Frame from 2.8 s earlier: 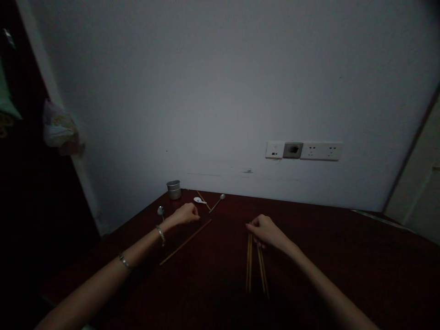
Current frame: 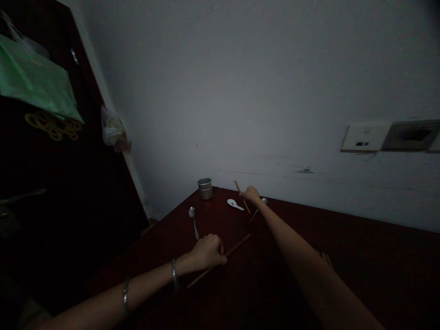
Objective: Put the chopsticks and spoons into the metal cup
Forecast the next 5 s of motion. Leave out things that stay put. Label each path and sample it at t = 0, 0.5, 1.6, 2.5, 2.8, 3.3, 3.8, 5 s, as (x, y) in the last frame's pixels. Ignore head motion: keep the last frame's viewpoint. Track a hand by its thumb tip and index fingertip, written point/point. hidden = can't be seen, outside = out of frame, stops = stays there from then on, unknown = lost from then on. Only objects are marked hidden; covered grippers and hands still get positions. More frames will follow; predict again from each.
wooden chopstick: (220, 260) (234, 254) (342, 264) (360, 284) (371, 302) (379, 310) (377, 309) outside
wooden chopstick: (243, 197) (288, 198) (347, 265) (364, 285) (377, 304) (385, 312) (383, 311) outside
left hand: (222, 259)/(222, 258) (239, 247)/(238, 255) (342, 250)/(339, 257) (365, 273)/(357, 279) (375, 283)/(366, 290) (382, 289)/(374, 297) (371, 284)/(356, 296) (326, 267)/(309, 273)
right hand: (240, 195)/(244, 195) (286, 196)/(290, 202) (344, 259)/(340, 262) (357, 249)/(348, 247) (354, 249)/(348, 249) (356, 250)/(353, 252) (357, 253)/(356, 259) (356, 286)/(364, 284)

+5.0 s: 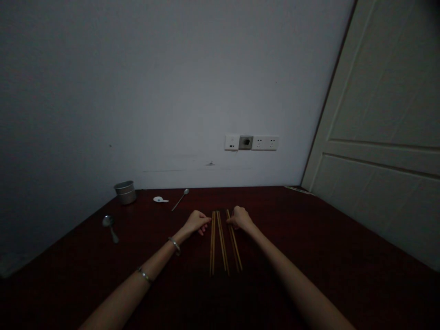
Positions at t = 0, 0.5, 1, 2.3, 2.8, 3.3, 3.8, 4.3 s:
left hand: (214, 219)/(207, 226) (217, 226)/(210, 230) (214, 227)/(210, 228) (112, 225)/(105, 234) (156, 217)/(156, 221) (182, 199)/(180, 198) (182, 200)/(182, 197) (184, 199)/(184, 198)
right hand: (229, 223)/(232, 220) (228, 224)/(231, 225) (227, 225)/(230, 227) (190, 211)/(191, 217) (194, 210)/(196, 215) (200, 204)/(201, 208) (202, 200)/(204, 205) (208, 193)/(209, 197)

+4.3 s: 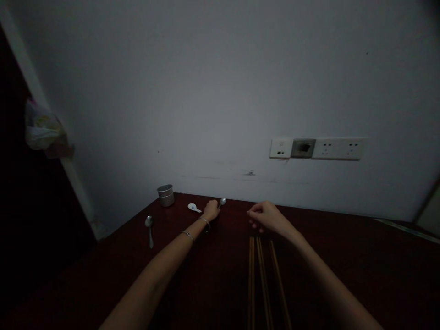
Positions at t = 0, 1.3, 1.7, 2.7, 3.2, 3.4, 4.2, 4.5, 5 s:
long thin metal spoon: (219, 208) (244, 198) (240, 197) (267, 207) (278, 241) (286, 250) (303, 276) (301, 288) (295, 287)
left hand: (218, 210)/(218, 208) (244, 197)/(243, 200) (240, 194)/(239, 197) (263, 210)/(263, 209) (283, 226)/(283, 235) (287, 228)/(286, 240) (271, 226)/(268, 233) (266, 232)/(262, 237) (256, 228)/(254, 235)
right hand: (248, 213)/(248, 219) (237, 229)/(242, 236) (240, 225)/(241, 229) (282, 201)/(282, 207) (279, 203)/(279, 208) (278, 202)/(278, 206) (289, 226)/(289, 230) (288, 241)/(288, 243) (282, 242)/(283, 243)

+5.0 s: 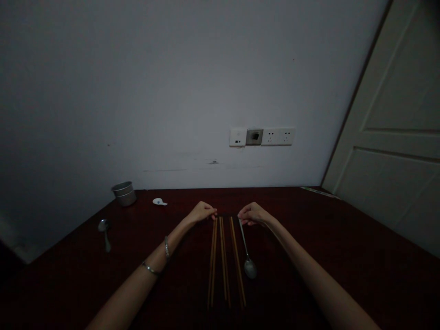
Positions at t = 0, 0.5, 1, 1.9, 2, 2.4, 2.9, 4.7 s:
left hand: (218, 210)/(217, 217) (214, 211)/(216, 213) (213, 212)/(214, 213) (210, 212)/(212, 213) (210, 211)/(211, 212) (199, 205)/(201, 208) (129, 221)/(133, 221) (102, 234)/(108, 234)
right hand: (238, 217)/(239, 218) (239, 220)/(240, 221) (237, 222)/(240, 222) (251, 205)/(253, 214) (252, 205)/(253, 215) (252, 206)/(253, 216) (252, 210)/(253, 220) (251, 212)/(253, 219)

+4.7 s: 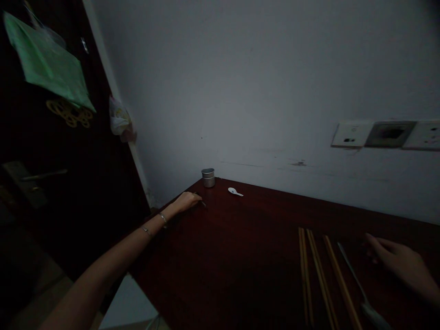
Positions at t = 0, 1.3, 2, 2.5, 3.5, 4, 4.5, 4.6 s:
metal tablespoon: (199, 200) (303, 195) (320, 210) (349, 229) (385, 268) (378, 283) (372, 282) (374, 283)
left hand: (198, 201)/(201, 203) (304, 196)/(304, 195) (322, 212)/(321, 212) (347, 232)/(349, 233) (302, 207)/(303, 209) (284, 208)/(286, 211) (287, 216)/(291, 217) (287, 216)/(291, 217)
right hand: (365, 238)/(364, 249) (362, 234)/(360, 246) (357, 204)/(351, 209) (367, 200)/(361, 198) (371, 229)/(371, 229) (359, 245)/(363, 247) (353, 248)/(362, 251) (353, 248)/(363, 252)

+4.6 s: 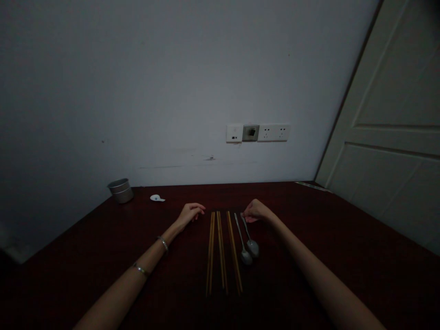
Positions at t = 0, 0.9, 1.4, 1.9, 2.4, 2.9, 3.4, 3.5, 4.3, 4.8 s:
white ceramic soup spoon: (157, 198) (157, 198) (157, 198) (158, 200) (159, 202) (160, 203) (159, 195) (160, 191) (214, 185) (223, 199)
left hand: (201, 210)/(205, 210) (201, 212)/(205, 211) (201, 213)/(206, 213) (167, 196)/(178, 190) (159, 207)/(165, 200) (161, 204)/(161, 206) (160, 196)/(159, 199) (161, 193)/(159, 195) (214, 172)/(213, 176) (225, 181)/(222, 186)
right hand: (241, 216)/(245, 217) (254, 195)/(253, 203) (259, 198)/(258, 205) (256, 202)/(256, 206) (256, 203)/(258, 206) (255, 204)/(258, 207) stops

